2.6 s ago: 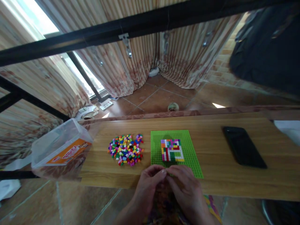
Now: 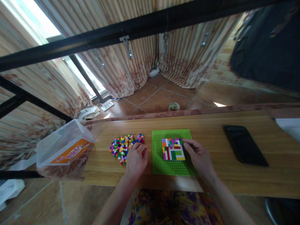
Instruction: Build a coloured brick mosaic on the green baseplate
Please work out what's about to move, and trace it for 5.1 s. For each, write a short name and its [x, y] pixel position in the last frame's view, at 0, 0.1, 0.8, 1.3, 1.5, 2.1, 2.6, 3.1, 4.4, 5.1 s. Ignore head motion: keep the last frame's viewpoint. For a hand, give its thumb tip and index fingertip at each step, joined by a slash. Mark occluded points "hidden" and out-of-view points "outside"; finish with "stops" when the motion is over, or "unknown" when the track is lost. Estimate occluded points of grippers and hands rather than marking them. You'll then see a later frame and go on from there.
left hand: [146, 150]/[148, 151] [150, 151]/[153, 152] [181, 147]/[183, 148] [182, 145]/[184, 146] [181, 144]/[182, 146] [180, 151]/[186, 147] [182, 152]/[186, 147] [172, 152]/[176, 143] [139, 145]/[140, 136] [160, 155]/[159, 145]
right hand: [184, 144]/[182, 142] [185, 144]/[182, 142] [185, 145]/[182, 143] [185, 145]/[183, 143] [184, 145]/[182, 143] [184, 145]/[182, 143] [184, 145]/[182, 143] [184, 146]/[182, 144] [184, 146]/[183, 144] [176, 155]/[173, 150]

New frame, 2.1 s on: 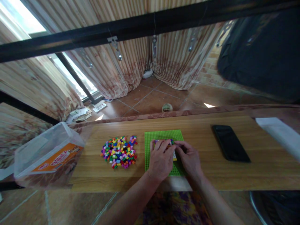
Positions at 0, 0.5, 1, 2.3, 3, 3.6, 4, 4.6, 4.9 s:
small orange brick: hidden hidden hidden hidden [152, 151] [160, 158] [161, 161] hidden hidden
left hand: [172, 152]/[177, 148] [173, 153]/[177, 148] [164, 153]/[167, 145] [131, 147]/[132, 138] [152, 157]/[151, 147] [159, 161]/[162, 157] [160, 162]/[162, 161] [152, 157]/[153, 157] [153, 158]/[153, 157]
right hand: [175, 146]/[174, 143] [175, 146]/[174, 144] [175, 147]/[174, 145] [176, 147]/[174, 145] [167, 156]/[164, 152] [162, 161]/[159, 158] [163, 164]/[159, 162] [170, 151]/[167, 149] [168, 149]/[166, 149]

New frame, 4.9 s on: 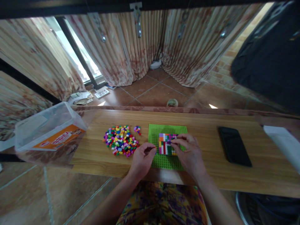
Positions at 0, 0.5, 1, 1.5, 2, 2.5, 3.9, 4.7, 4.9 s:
dark blue brick: hidden hidden hidden [165, 159] [164, 156] [160, 151] [169, 142] stops
small orange brick: hidden hidden hidden [165, 154] [173, 147] [172, 142] hidden hidden hidden
left hand: [156, 150]/[156, 150] [156, 148]/[156, 148] [161, 149]/[159, 147] [168, 155]/[168, 152] [167, 152]/[165, 151] [162, 151]/[161, 148] [164, 144]/[170, 142] [167, 143]/[168, 144] [166, 145]/[169, 143]
right hand: [173, 143]/[170, 143] [173, 142]/[170, 144] [173, 143]/[170, 143] [171, 155]/[165, 150] [176, 150]/[172, 148] [175, 143]/[172, 142] [177, 146]/[175, 145] [177, 145]/[176, 146] [175, 143]/[177, 145]

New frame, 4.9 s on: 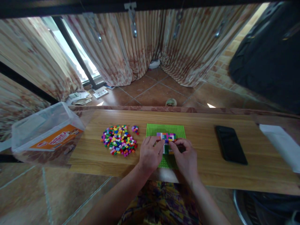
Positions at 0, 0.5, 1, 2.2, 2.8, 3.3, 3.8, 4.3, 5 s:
left hand: [163, 145]/[166, 142] [164, 148]/[166, 141] [145, 150]/[147, 140] [130, 138]/[136, 133] [131, 135]/[133, 137] [132, 136]/[132, 137] [155, 144]/[156, 145] [160, 139]/[157, 144] [158, 138]/[156, 145]
right hand: [172, 142]/[174, 144] [168, 141]/[173, 143] [185, 143]/[183, 144] stops

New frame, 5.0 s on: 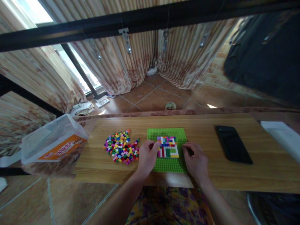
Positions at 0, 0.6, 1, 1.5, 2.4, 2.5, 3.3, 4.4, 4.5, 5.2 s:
dark green brick: [139, 140] [139, 140] hidden hidden [169, 152] [168, 152] [173, 144] [173, 142] [173, 141] hidden
left hand: [158, 142]/[158, 148] [160, 142]/[158, 149] [140, 141]/[142, 143] [136, 141]/[138, 141] [171, 154]/[172, 153] [171, 156]/[173, 156] [159, 152]/[158, 152] [159, 153]/[159, 153] [159, 153]/[159, 154] [157, 157]/[156, 151]
right hand: [185, 147]/[183, 147] [184, 148]/[182, 148] [184, 148]/[182, 148] [184, 148]/[183, 148] [174, 156]/[169, 150] [172, 158]/[166, 152] [176, 146]/[172, 144] [174, 144]/[174, 141] [173, 143]/[173, 141] [164, 156]/[159, 153]

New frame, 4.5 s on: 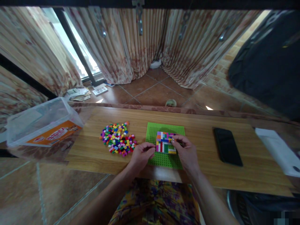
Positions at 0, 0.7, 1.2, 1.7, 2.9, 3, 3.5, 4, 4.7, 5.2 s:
small purple brick: hidden [155, 151] [161, 148] [172, 142] hidden hidden hidden hidden hidden hidden
light blue brick: hidden hidden hidden hidden hidden hidden hidden hidden [142, 156] [161, 157]
left hand: [157, 149]/[156, 149] [155, 152]/[154, 147] [152, 151]/[153, 146] [152, 151]/[154, 146] [153, 152]/[154, 147] [153, 152]/[154, 147] [141, 155]/[142, 152] [114, 150]/[119, 147] [142, 156]/[142, 157] [160, 160]/[158, 160]
right hand: [172, 140]/[172, 138] [162, 153]/[157, 149] [164, 151]/[160, 150] [175, 144]/[173, 143] [174, 139]/[176, 137] [174, 139]/[176, 137] [182, 143]/[182, 138] [186, 145]/[183, 142] [157, 160]/[155, 152] [163, 161]/[160, 157]

